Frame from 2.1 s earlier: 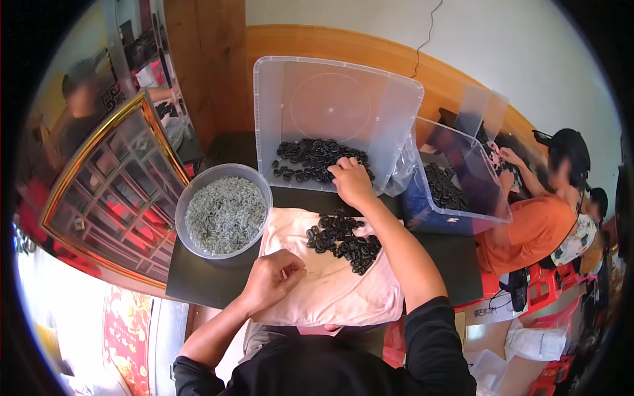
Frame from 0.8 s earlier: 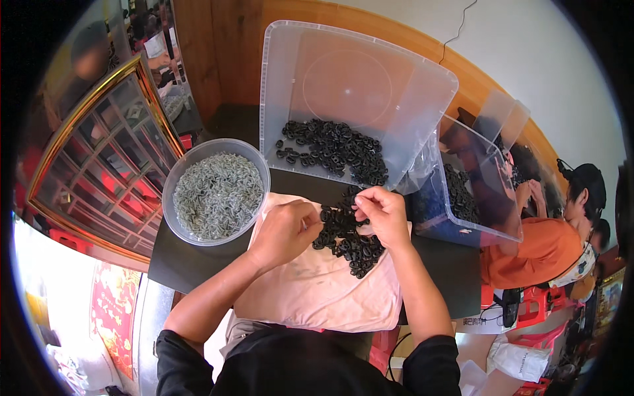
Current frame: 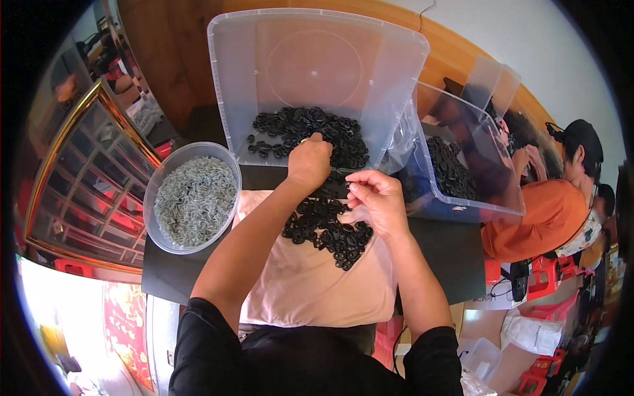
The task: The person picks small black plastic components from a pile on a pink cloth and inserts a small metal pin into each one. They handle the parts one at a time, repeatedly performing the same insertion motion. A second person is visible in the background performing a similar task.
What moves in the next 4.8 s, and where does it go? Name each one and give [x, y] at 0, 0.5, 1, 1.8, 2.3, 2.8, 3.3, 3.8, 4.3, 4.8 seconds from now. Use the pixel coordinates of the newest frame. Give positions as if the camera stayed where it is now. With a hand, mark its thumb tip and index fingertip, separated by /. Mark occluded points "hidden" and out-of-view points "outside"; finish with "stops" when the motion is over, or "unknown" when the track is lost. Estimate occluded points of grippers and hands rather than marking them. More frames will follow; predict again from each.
small metal pin: [348, 183] [350, 179] [353, 180] [353, 179] [352, 179] [353, 178] [318, 208] [317, 208] [317, 211] [336, 190]
left hand: [325, 157]/[325, 157] [325, 156]/[324, 152] [320, 152]/[319, 151] [322, 147]/[322, 144] [318, 147]/[315, 146] [316, 143]/[315, 140] [310, 206]/[315, 207] [311, 206]/[313, 211] [315, 211]/[315, 217] [296, 231]/[296, 217]
right hand: [351, 185]/[348, 177] [351, 184]/[351, 174] [357, 181]/[354, 177] [354, 181]/[350, 174] [354, 180]/[350, 173] [355, 181]/[352, 174] [323, 210]/[319, 203] [321, 213]/[323, 208] [322, 213]/[323, 214] [345, 190]/[339, 183]

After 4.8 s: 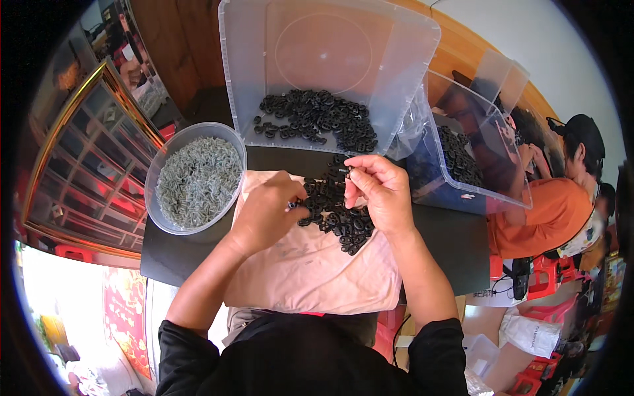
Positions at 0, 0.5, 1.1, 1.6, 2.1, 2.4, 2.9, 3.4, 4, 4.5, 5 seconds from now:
small metal pin: [345, 171] [344, 173] [336, 182] [334, 186] [336, 183] [336, 182] [331, 186] [327, 190] stops
black plastic oval ring: hidden hidden hidden hidden [317, 219] [315, 214] [314, 193] stops
left hand: [302, 213]/[301, 199] [298, 208]/[295, 198] [305, 204]/[314, 191] [306, 208]/[310, 205] [313, 226]/[313, 214] [314, 221]/[316, 211] [309, 195]/[318, 189] [310, 194]/[317, 185] stops
right hand: [353, 171]/[347, 165] [351, 174]/[346, 169] [345, 180]/[339, 176] [342, 185]/[336, 180] [344, 179]/[339, 175] [344, 179]/[339, 175] [340, 185]/[335, 180] [335, 190]/[329, 183] stops

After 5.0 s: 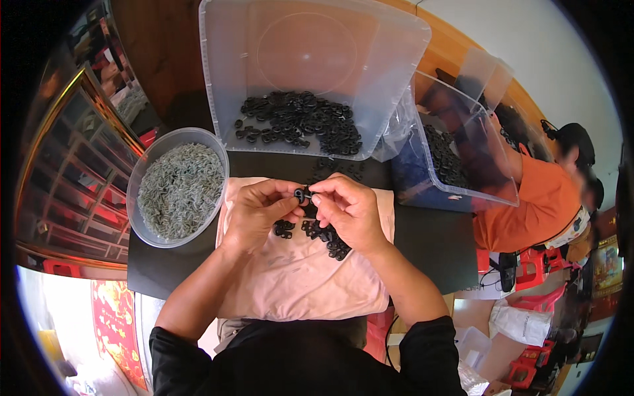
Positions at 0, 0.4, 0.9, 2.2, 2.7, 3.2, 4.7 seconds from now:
black plastic oval ring: [299, 195] [301, 195] [301, 196] [304, 202] [302, 203] [281, 208] [283, 192]
left hand: [294, 198]/[300, 188] [294, 197]/[301, 188] [294, 198]/[303, 188] [299, 195]/[300, 202] [302, 206]/[300, 209] [290, 215]/[301, 191] [291, 193]/[298, 182]
right hand: [317, 198]/[312, 192] [318, 198]/[315, 191] [320, 198]/[315, 190] [316, 201]/[308, 192] [312, 205]/[307, 201] [327, 190]/[321, 184] unknown

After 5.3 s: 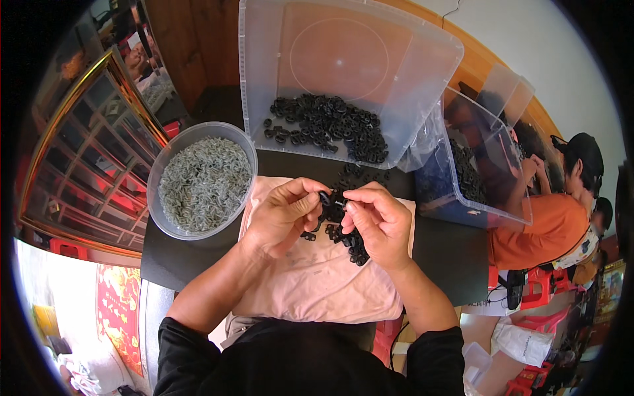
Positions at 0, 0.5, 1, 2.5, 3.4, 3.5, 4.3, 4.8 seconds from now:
black plastic oval ring: [325, 199] [330, 206] [331, 211] [334, 212] [337, 211] [337, 211] [336, 213] [332, 214]
left hand: [314, 194]/[324, 192] [323, 200]/[332, 201] [327, 204]/[334, 204] [329, 207]/[335, 206] [330, 208]/[335, 206] [330, 208]/[335, 205] [330, 209]/[334, 208] [327, 210]/[331, 209]
right hand: [351, 206]/[346, 196] [351, 207]/[346, 198] [350, 209]/[346, 200] [351, 208]/[346, 202] [347, 207]/[344, 202] [347, 208]/[344, 203] [346, 209]/[343, 206] [342, 211]/[339, 210]

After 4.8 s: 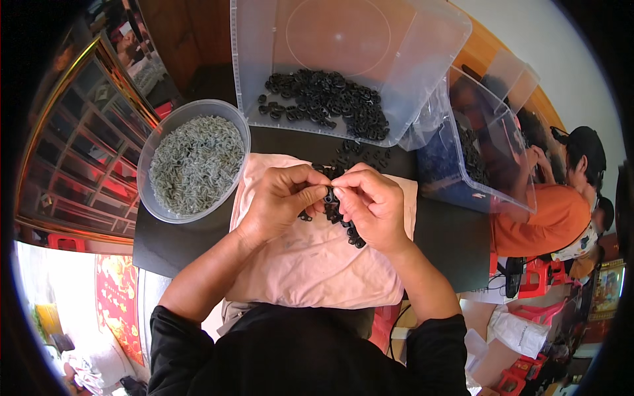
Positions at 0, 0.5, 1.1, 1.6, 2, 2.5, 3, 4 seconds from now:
small metal pin: [333, 188] [330, 190] [343, 182] hidden hidden hidden [370, 174] [348, 184]
black plastic oval ring: [330, 193] [327, 194] [336, 186] [332, 185] [330, 187] [338, 186] [330, 180] [326, 174]
left hand: [325, 189]/[328, 188] [323, 188]/[327, 187] [327, 182]/[336, 182] [329, 187]/[330, 198] [330, 191]/[328, 202] [336, 192]/[334, 203] [326, 181]/[330, 194] [317, 173]/[335, 184]
right hand: [340, 190]/[338, 188] [336, 191]/[335, 187] [347, 184]/[346, 179] [344, 184]/[348, 191] [339, 187]/[342, 197] [345, 185]/[350, 195] [377, 166]/[377, 182] [359, 183]/[356, 183]

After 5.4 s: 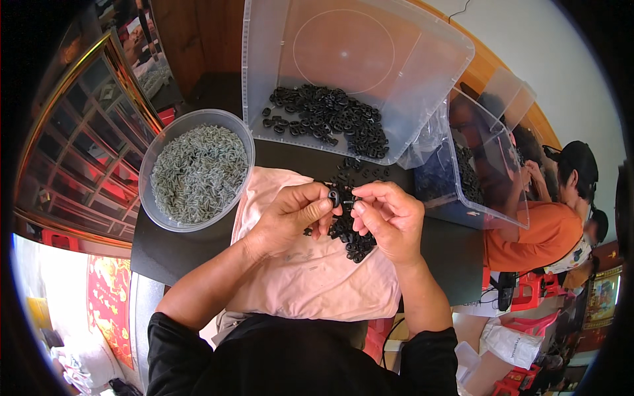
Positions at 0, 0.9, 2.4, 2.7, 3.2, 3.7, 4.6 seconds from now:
black plastic oval ring: [334, 198] [339, 201] [337, 216] [339, 231] [342, 211] [337, 206] [336, 223]
left hand: [329, 200]/[336, 213] [334, 205]/[335, 216] [335, 222]/[328, 231] [334, 235]/[336, 240] [336, 217]/[331, 224] [333, 215]/[329, 219] [331, 230]/[317, 234]
right hand: [360, 207]/[357, 192] [354, 208]/[351, 195] [344, 223]/[337, 195] [345, 239]/[331, 219] [349, 218]/[343, 195] [352, 210]/[347, 205] [343, 226]/[334, 213]

